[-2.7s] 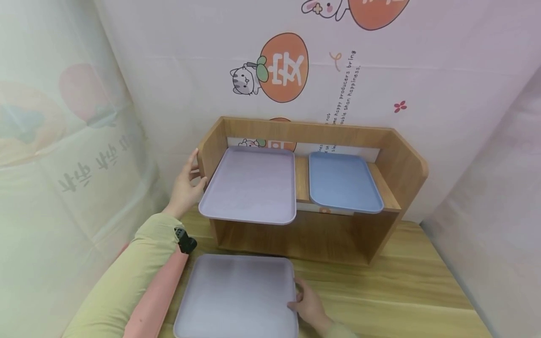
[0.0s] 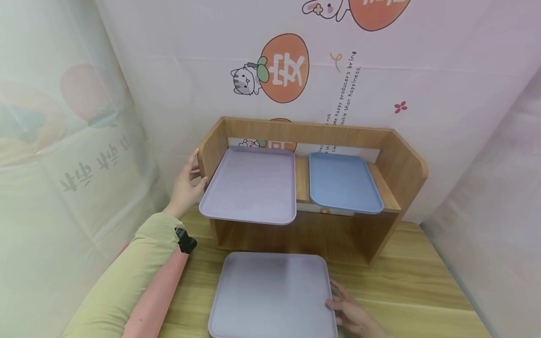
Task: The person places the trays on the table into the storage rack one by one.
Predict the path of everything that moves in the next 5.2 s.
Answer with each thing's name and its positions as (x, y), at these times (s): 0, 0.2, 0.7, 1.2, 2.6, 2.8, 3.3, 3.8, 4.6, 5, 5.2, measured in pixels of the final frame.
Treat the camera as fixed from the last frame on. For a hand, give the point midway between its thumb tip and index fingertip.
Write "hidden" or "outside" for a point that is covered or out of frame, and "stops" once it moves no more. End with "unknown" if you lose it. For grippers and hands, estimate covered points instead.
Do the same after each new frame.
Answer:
lavender rectangular tray: (274, 295) (278, 286) (284, 273) (287, 265) (273, 259) (273, 259) (273, 259) (272, 262) (268, 266) (265, 267) (261, 265)
right hand: (331, 290) (335, 286) (340, 283) (339, 280) (309, 283) (319, 275) (328, 265) (326, 273) (320, 283) (314, 288) (308, 291)

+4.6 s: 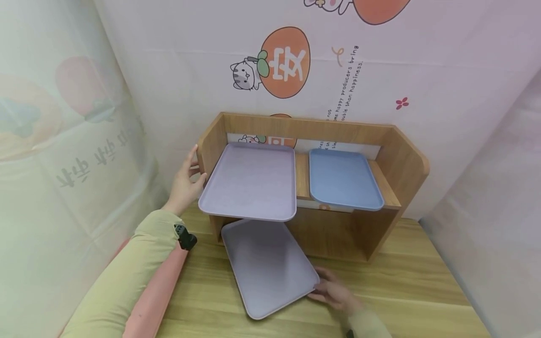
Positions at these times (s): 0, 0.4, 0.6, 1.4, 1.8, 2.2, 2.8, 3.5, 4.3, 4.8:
lavender rectangular tray: (268, 263) (265, 264) (261, 262) (254, 253) (251, 246) (250, 241) stops
right hand: (320, 280) (314, 284) (307, 288) (294, 280) (287, 274) (285, 268) (288, 269) (328, 268) (430, 185) (424, 170)

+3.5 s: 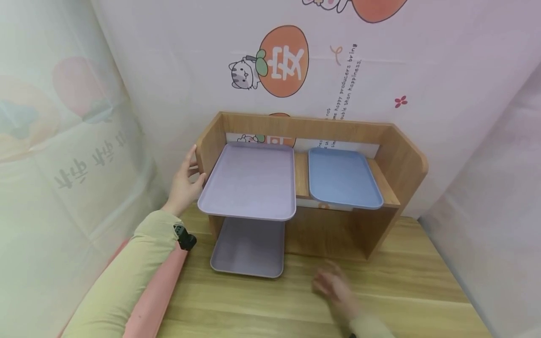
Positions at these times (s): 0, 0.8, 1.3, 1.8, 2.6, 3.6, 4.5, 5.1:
pink rectangular tray: (156, 293) (156, 293) (156, 293) (156, 293) (156, 293) (142, 286) (152, 283) (164, 278)
left hand: (206, 160) (206, 160) (206, 160) (203, 164) (160, 243) (138, 285) (154, 280) (169, 275)
right hand: (328, 267) (429, 183) (423, 168) stops

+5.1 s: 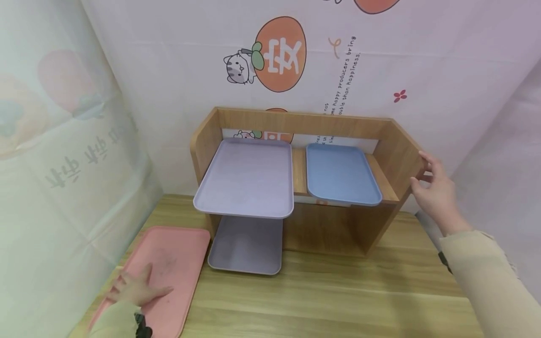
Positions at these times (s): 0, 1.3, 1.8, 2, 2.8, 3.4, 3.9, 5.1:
pink rectangular tray: (158, 279) (161, 277) (161, 277) (161, 276) (166, 277) (162, 273) (168, 276) (229, 285)
left hand: (165, 275) (145, 273) (139, 269) (140, 268) (152, 268) (139, 267) (143, 269) (201, 269)

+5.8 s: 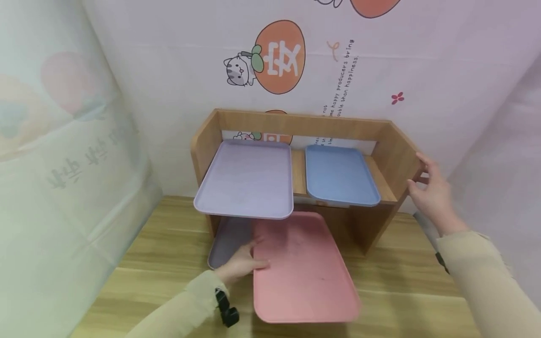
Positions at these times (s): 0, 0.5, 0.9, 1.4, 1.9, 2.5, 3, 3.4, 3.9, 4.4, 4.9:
pink rectangular tray: (300, 263) (329, 283) (333, 279) (333, 272) (332, 273) (331, 276) (332, 275) (333, 273) (333, 263) (331, 256) (331, 256)
left hand: (274, 251) (306, 269) (310, 270) (307, 267) (307, 273) (305, 284) (305, 291) (307, 283) (308, 270) (307, 261) (303, 270)

